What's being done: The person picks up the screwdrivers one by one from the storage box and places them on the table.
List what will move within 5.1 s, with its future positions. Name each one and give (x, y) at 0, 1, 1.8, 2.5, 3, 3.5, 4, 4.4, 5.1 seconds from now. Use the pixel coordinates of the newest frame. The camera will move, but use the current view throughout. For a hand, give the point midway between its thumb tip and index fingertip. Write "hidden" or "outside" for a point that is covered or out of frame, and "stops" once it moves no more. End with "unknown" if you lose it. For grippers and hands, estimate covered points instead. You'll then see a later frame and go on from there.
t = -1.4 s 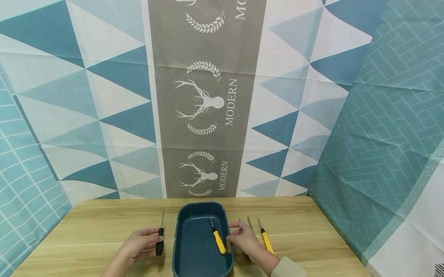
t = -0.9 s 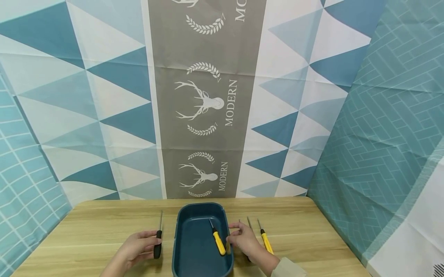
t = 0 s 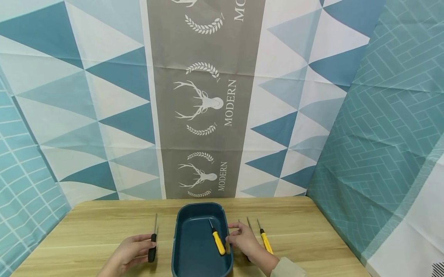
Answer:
black-handled screwdriver: (153, 239) (145, 244) (139, 248) (136, 249) (134, 251) stops
left hand: (148, 244) (140, 249) (134, 254) (131, 254) (130, 255) (128, 256) stops

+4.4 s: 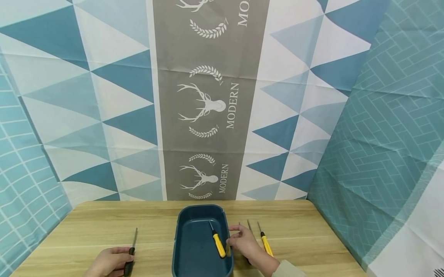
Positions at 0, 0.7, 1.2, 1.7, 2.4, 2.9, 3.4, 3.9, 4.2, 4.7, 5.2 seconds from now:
left hand: (127, 259) (127, 260) (127, 260) (127, 260) (126, 260) (126, 260) (121, 255) (123, 246) (126, 239) (134, 233) (141, 230)

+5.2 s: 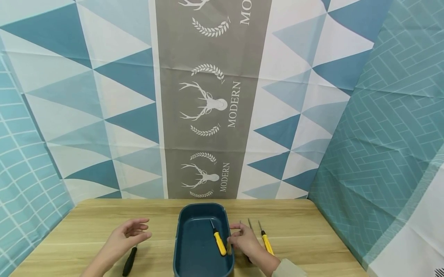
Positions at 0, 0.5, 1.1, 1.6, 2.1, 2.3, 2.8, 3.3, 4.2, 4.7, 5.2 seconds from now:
left hand: (143, 228) (150, 226) (161, 226) (167, 225) (171, 225) (174, 225) (182, 225) (186, 226) (193, 227) (197, 226) (199, 227)

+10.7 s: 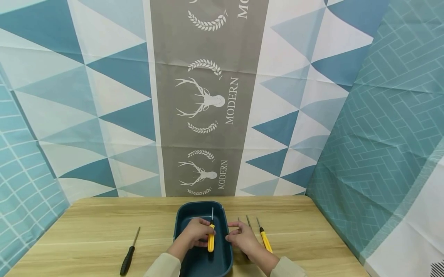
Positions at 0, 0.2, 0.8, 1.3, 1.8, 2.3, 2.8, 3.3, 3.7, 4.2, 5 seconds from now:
yellow-handled screwdriver: (212, 230) (211, 230) (204, 230) (201, 229) (196, 228) (193, 227) (189, 227) (184, 227) (179, 228) (173, 228) (162, 228)
left hand: (208, 231) (207, 231) (200, 232) (197, 231) (192, 230) (189, 229) (185, 228) (180, 228) (175, 228) (168, 228) (157, 228)

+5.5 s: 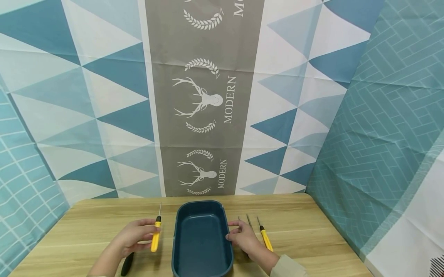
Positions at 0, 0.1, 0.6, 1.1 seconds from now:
yellow-handled screwdriver: (157, 229) (156, 229) (149, 231) (145, 232)
left hand: (151, 228) (150, 229) (143, 230) (139, 231)

